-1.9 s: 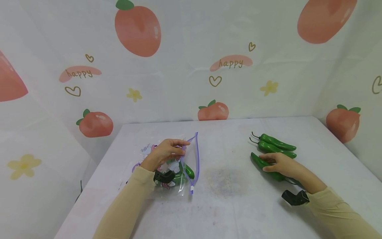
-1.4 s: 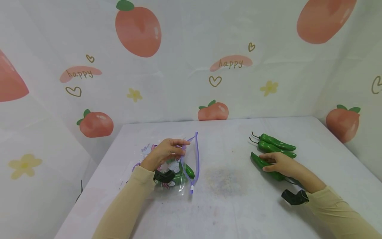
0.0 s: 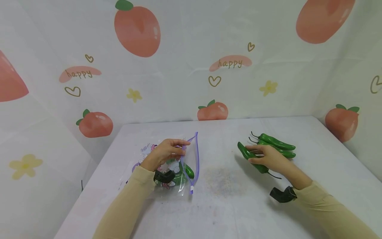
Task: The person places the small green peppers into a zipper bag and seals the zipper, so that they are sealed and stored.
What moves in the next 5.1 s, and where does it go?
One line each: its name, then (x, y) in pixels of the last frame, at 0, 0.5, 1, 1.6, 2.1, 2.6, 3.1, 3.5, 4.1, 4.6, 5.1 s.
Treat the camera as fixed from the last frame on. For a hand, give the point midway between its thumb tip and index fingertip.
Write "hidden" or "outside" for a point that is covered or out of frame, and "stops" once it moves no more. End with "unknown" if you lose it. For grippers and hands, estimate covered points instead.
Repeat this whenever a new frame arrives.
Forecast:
small green pepper: (252, 159) (243, 159) (234, 160) (223, 164) (215, 168) (209, 173) (205, 177) (203, 177) (202, 178) (199, 175) (198, 173)
right hand: (246, 155) (237, 154) (228, 155) (217, 160) (209, 165) (202, 171) (198, 175) (196, 176) (198, 180) stops

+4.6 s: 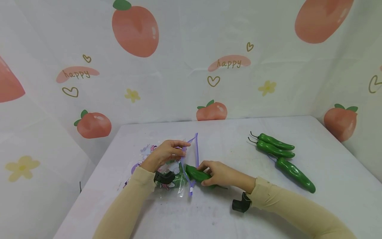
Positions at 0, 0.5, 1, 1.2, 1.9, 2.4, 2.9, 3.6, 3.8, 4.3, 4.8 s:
small green pepper: (199, 176) (198, 174) (194, 169) (191, 167) (188, 166) (187, 167) stops
right hand: (198, 179) (199, 179) (198, 174) (197, 171) (192, 169) (189, 171) (189, 173) (189, 172) (189, 171) (193, 166) (206, 157)

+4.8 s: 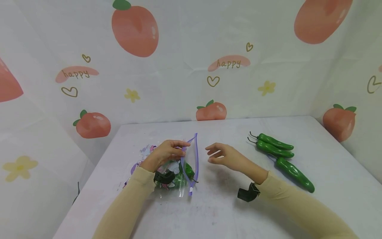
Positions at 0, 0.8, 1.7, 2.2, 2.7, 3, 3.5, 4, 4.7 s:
right hand: (206, 157) (234, 147) (263, 143) (278, 148) (282, 160) (284, 164) (288, 167) stops

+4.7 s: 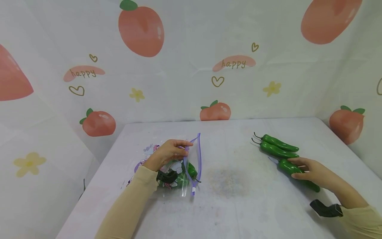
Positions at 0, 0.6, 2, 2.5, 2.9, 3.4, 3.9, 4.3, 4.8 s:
small green pepper: (298, 175) (290, 166) (259, 158) (249, 160) (243, 162) (238, 166) (233, 168) (229, 168) (224, 171)
right hand: (290, 170) (282, 162) (254, 153) (244, 156) (237, 158) (231, 163) (226, 166) (222, 167) (217, 170)

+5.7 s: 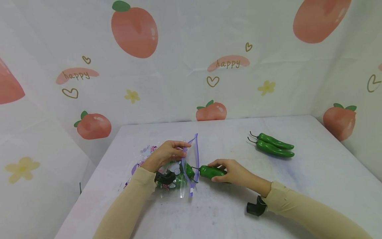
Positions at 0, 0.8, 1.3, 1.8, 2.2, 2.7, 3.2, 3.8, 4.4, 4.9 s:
small green pepper: (217, 174) (213, 176) (207, 175) (204, 175) (202, 175) (198, 175) (191, 172) (187, 171) stops
right hand: (208, 175) (208, 178) (206, 177) (203, 176) (202, 177) (200, 177) (196, 175) (192, 174) (190, 176) (190, 177)

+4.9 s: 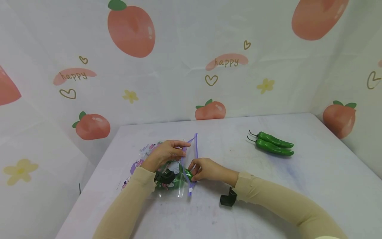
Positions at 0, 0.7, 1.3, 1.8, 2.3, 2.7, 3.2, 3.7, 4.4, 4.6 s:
right hand: (189, 177) (189, 177) (192, 170) (203, 153) (220, 143) (236, 138) (252, 138) (261, 139) (265, 143) (266, 144)

